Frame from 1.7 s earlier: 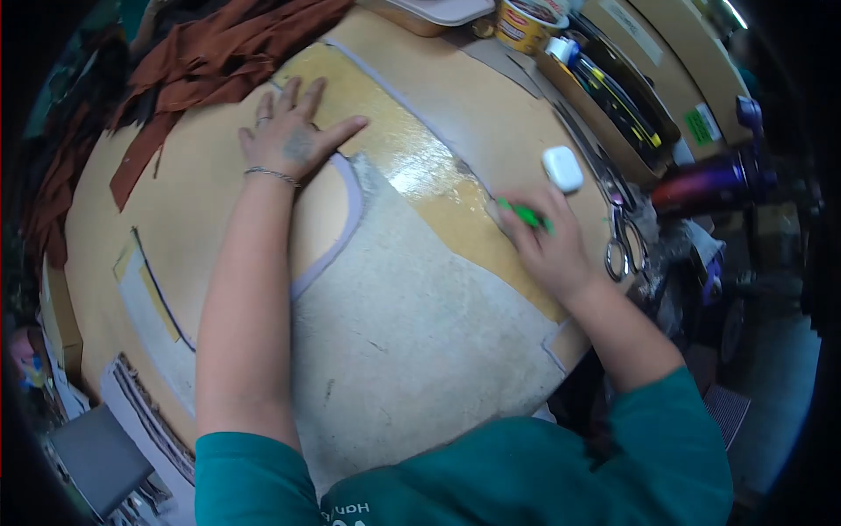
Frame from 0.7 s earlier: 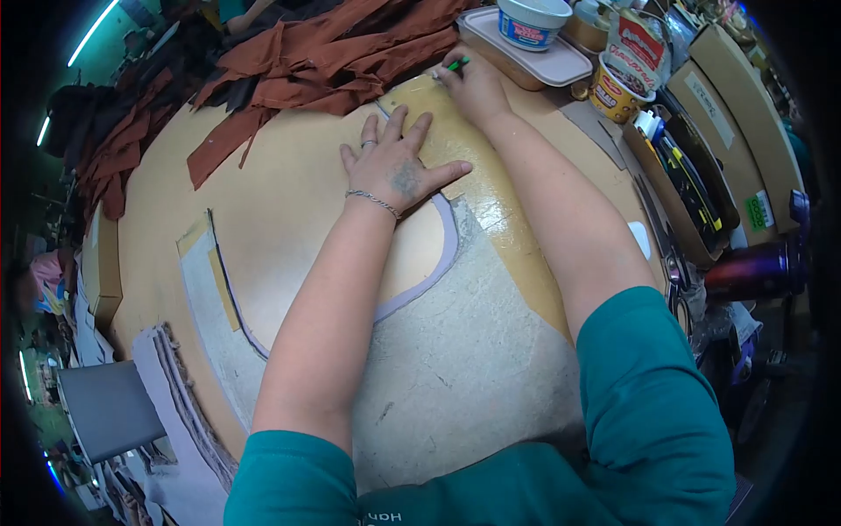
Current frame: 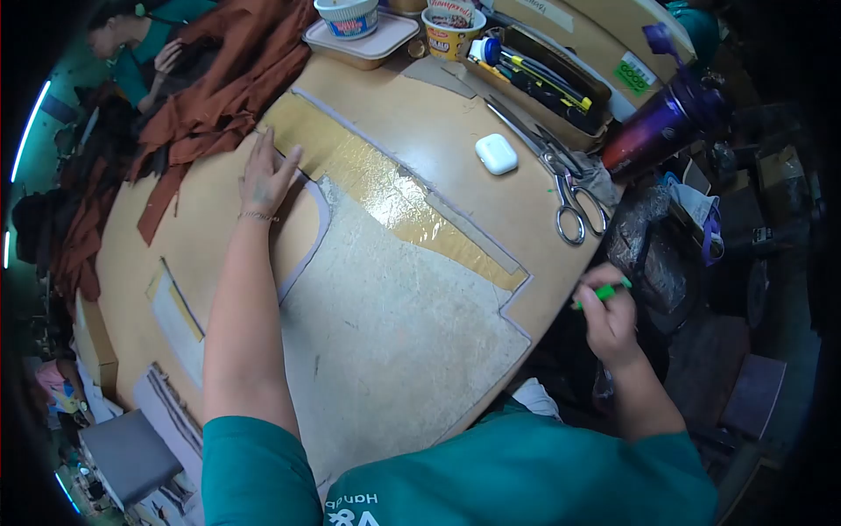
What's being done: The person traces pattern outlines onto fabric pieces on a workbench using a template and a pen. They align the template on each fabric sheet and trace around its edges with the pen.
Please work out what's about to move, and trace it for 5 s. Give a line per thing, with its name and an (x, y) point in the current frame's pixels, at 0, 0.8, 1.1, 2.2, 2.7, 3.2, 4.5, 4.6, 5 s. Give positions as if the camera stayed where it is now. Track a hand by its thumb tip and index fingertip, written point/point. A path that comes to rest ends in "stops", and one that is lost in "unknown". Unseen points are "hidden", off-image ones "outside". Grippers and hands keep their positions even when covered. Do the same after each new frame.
green pen: (601, 293) (511, 312) (520, 337) hidden hidden (554, 273) (434, 183) (433, 192) (431, 199)
cardboard pattern template with yellow tape: (368, 309) (404, 494) (403, 525) (660, 11) (626, 7) (743, 362) stops
lavender U-shaped fabric sheet: (302, 263) (302, 263) (302, 263) (362, 370) (362, 385) (361, 379) hidden hidden hidden
left hand: (296, 151)/(269, 129) (237, 470)/(240, 466) (240, 487)/(242, 481) (267, 449)/(231, 450) (279, 466)/(250, 474) (264, 464)/(257, 455) outside outside outside
right hand: (585, 290)/(586, 288) (499, 338)/(509, 301) (503, 360)/(514, 323) (778, 147)/(758, 132) (741, 107)/(722, 97) (527, 274)/(532, 270) (423, 197)/(437, 188) (420, 206)/(436, 196) (416, 212)/(433, 200)

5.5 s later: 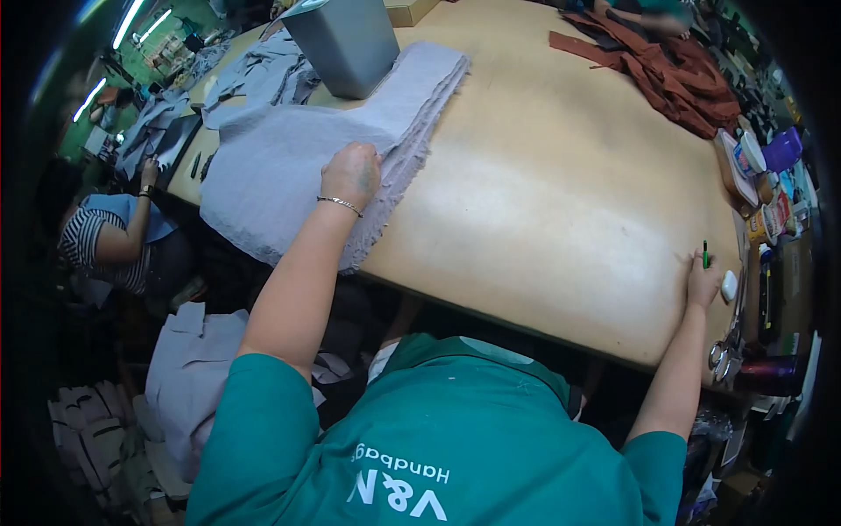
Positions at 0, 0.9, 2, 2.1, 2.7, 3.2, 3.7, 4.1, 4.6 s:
green pen: (706, 256) (705, 256) (719, 309) (712, 302) (706, 348) (672, 201) (721, 182) (716, 248) (708, 323)
lavender U-shaped fabric sheet: (282, 171) (260, 158) (573, 257) (567, 256) (583, 269) (562, 270) (590, 249) (597, 259) (600, 245)
left hand: (376, 159)/(365, 161) (348, 116)/(335, 122) (510, 234)/(486, 194) (475, 229)/(443, 191) (477, 149)/(440, 140) (483, 115)/(464, 105) (530, 64)/(527, 49) (550, 148)/(538, 122) (538, 136)/(522, 107)
right hand: (699, 248)/(701, 258) (700, 250)/(701, 259) (711, 296)/(702, 307) (702, 289)/(704, 299) (700, 352)/(707, 345) (661, 216)/(673, 205) (709, 175)/(720, 178) (711, 243)/(715, 240) (707, 320)/(711, 315)

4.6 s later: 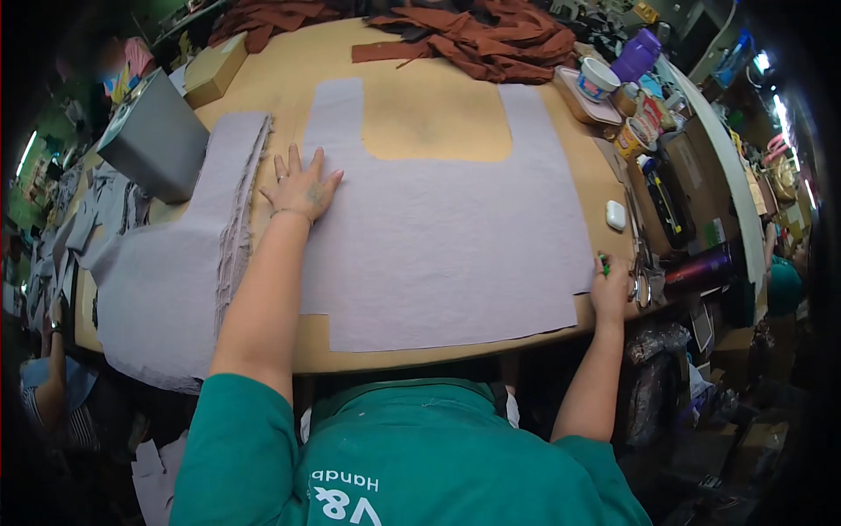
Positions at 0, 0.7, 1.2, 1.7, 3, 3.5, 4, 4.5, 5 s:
green pen: (605, 264) hidden hidden hidden (579, 219) (579, 214) (582, 218) stops
cardboard pattern template with yellow tape: (733, 178) (737, 193) (757, 192) (662, 219) (435, 236) (450, 246) (424, 235) (424, 244) (424, 237)
lavender U-shaped fabric sheet: (447, 250) (430, 147) stops
right hand: (602, 263)/(605, 256) (767, 311)/(754, 298) (778, 302)/(778, 286) (755, 394)/(757, 367) (565, 224)/(578, 209) stops

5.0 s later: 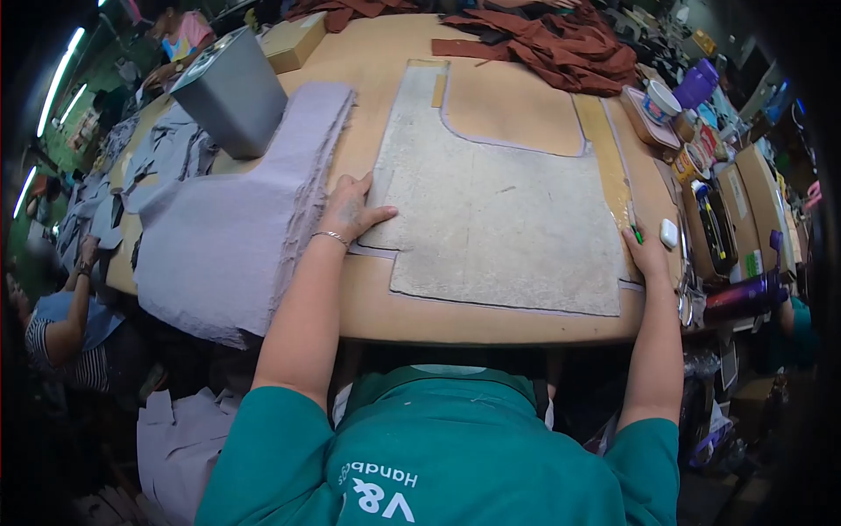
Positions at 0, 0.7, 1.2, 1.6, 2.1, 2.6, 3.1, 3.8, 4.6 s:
green pen: (637, 235) (641, 232) (639, 230) (640, 236) (650, 238) (670, 286) (643, 263) (439, 282) (530, 308)
cardboard pattern template with yellow tape: (499, 224) (509, 224) (516, 234) (516, 229) (500, 222) (496, 223) (490, 227) (506, 225) (495, 227)
left hand: (392, 214)/(372, 173) (392, 213)/(367, 173) (390, 210)/(367, 169) (391, 211)/(369, 171) (387, 217)/(369, 178) (379, 223)/(373, 183) (393, 234)/(383, 183) (405, 266)/(413, 194) (406, 268)/(412, 195)
right hand: (625, 231)/(636, 217) (623, 233)/(643, 231) (624, 233)/(643, 229) (626, 244)/(638, 229) (629, 242)/(641, 228) (681, 269)/(673, 263) (651, 252)/(633, 246) (424, 290)/(432, 287) (511, 310)/(518, 304)

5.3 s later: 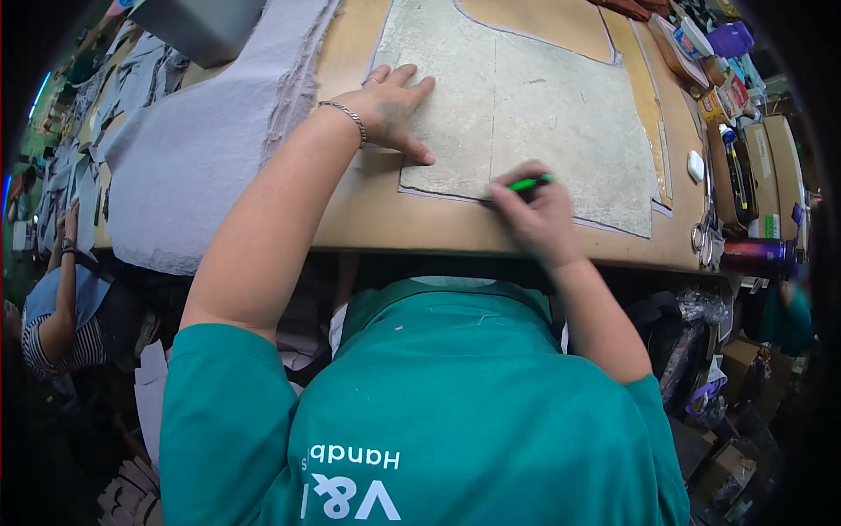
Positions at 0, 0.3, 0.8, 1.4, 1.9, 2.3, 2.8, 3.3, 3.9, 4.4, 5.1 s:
green pen: (526, 184) (687, 255) (455, 131) (444, 115) (477, 109) (691, 200) (685, 198) (713, 221) (683, 152) (351, 80) outside
cardboard pattern template with yellow tape: (526, 118) (527, 121) (517, 108) (520, 106) (525, 104) (583, 119) (591, 131) (576, 125) (533, 117) (496, 147) (487, 86)
left hand: (422, 163)/(426, 81) (423, 163)/(428, 82) (364, 119)/(369, 60) (362, 122)/(368, 65) (363, 122)/(371, 63) (583, 179)/(605, 159) (633, 226)/(648, 210) (633, 224)/(646, 207) (519, 87)/(505, 48) (505, 85)/(493, 46) (509, 81)/(495, 47)
right hand: (494, 189)/(503, 188) (678, 248)/(684, 246) (431, 140)/(439, 138) (414, 123)/(427, 125) (452, 108)/(464, 115) (688, 188)/(684, 194) (676, 195)/(675, 196) (709, 210)/(708, 213) (683, 145)/(681, 142) (347, 106)/(354, 93) outside

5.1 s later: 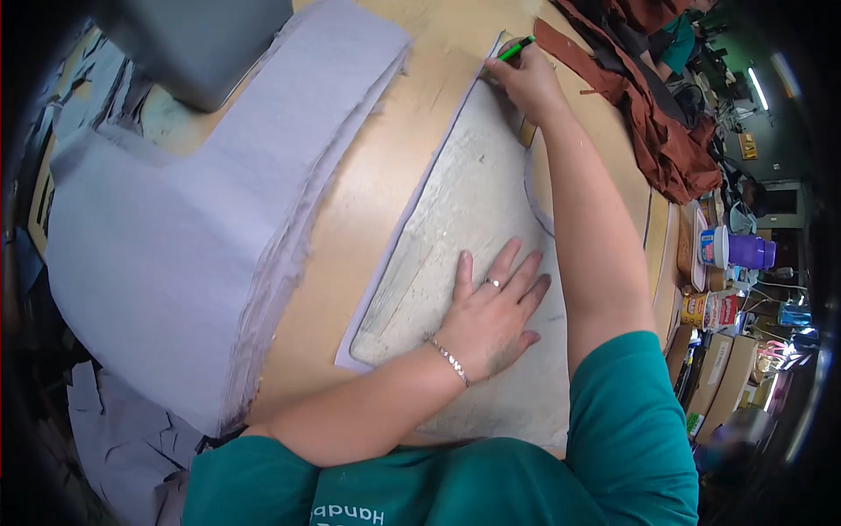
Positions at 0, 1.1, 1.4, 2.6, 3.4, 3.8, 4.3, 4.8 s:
green pen: (511, 51) (349, 301) (442, 161) (577, 78) (649, 286) (670, 277) stops
cardboard pattern template with yellow tape: (513, 355) (507, 379) (505, 385) (499, 298) (508, 324) (487, 323) (498, 323) (506, 327)
right hand: (487, 60)/(500, 57) (338, 336)/(348, 313) (418, 180)/(427, 168) (562, 74)/(572, 79) (641, 281)/(644, 281) (665, 275)/(662, 278) (658, 275)/(658, 284) (658, 279)/(656, 284)

